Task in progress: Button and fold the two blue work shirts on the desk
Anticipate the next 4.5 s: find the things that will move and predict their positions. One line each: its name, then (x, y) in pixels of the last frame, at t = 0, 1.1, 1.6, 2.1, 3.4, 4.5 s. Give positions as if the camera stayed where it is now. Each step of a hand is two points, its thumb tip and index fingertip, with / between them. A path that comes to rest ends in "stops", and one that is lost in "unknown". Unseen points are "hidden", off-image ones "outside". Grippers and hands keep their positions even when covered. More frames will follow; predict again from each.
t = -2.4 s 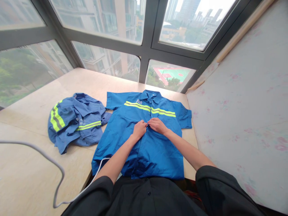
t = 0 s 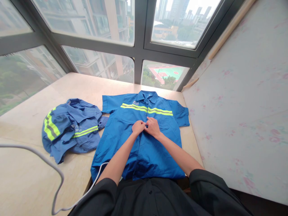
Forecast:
left hand: (145, 123)/(145, 126) (144, 130)/(142, 122) (141, 133)/(138, 124) (126, 138)/(120, 131) (124, 136)/(118, 131) (145, 114)/(146, 113)
right hand: (145, 125)/(146, 126) (155, 125)/(156, 119) unknown

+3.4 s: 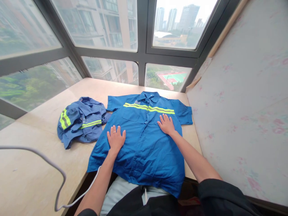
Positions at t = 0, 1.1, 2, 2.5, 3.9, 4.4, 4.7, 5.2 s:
left hand: (124, 131)/(119, 127) (146, 112)/(147, 112) (146, 112)/(146, 114) (147, 111)/(148, 112) stops
right hand: (158, 122)/(160, 116) (158, 122)/(159, 116) (149, 113)/(148, 111) (150, 112)/(147, 112) stops

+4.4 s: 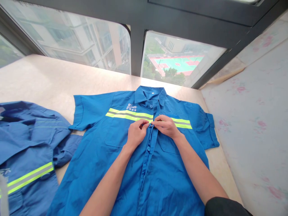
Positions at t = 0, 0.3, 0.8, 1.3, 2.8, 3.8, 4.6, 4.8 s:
left hand: (148, 124)/(149, 124) (148, 124)/(149, 125) (147, 125)/(150, 122) (150, 131)/(150, 120) (148, 129)/(149, 125) (147, 127)/(147, 122) stops
right hand: (154, 124)/(150, 125) (155, 125)/(149, 125) (153, 125)/(147, 125) (153, 125)/(148, 126) (153, 125)/(151, 125) (150, 129)/(152, 129) (152, 124)/(151, 125) (155, 123)/(153, 122)

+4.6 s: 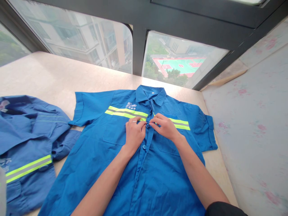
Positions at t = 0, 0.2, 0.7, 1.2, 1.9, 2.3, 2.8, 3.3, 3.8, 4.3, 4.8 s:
bright blue work shirt with reflective stripes: (144, 147) (144, 147) (145, 147) (145, 148) (145, 148) (145, 148) (145, 148) (145, 146) (144, 142) (145, 141) (145, 138)
left hand: (144, 125)/(147, 123) (145, 125)/(146, 123) (144, 127)/(149, 119) (149, 129)/(149, 118) (141, 130)/(139, 117) (134, 130)/(131, 119) (136, 127)/(131, 118) (146, 107)/(149, 103) (145, 106)/(148, 101) (150, 105)/(150, 105) (150, 103)/(152, 103)
right hand: (151, 123)/(149, 124) (153, 122)/(151, 121) (157, 118)/(155, 116) (159, 116)/(159, 107) (158, 115)/(156, 109) (158, 114)/(156, 110) (159, 114)/(156, 110) (156, 103)/(156, 97) (150, 105)/(146, 98) (156, 105)/(152, 102) (155, 105)/(157, 104)

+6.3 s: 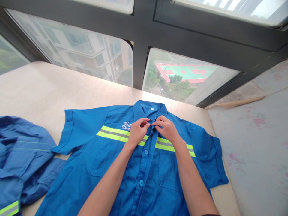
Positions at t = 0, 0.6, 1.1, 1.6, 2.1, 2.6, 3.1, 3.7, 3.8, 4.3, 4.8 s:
right hand: (156, 125)/(152, 125) (155, 125)/(151, 124) (154, 125)/(150, 124) (154, 125)/(148, 123) (154, 124)/(148, 124) (153, 125)/(149, 125) (153, 125)/(148, 125) (153, 124)/(149, 125) (153, 124)/(149, 125) (154, 121)/(151, 119) (151, 124)/(148, 118)

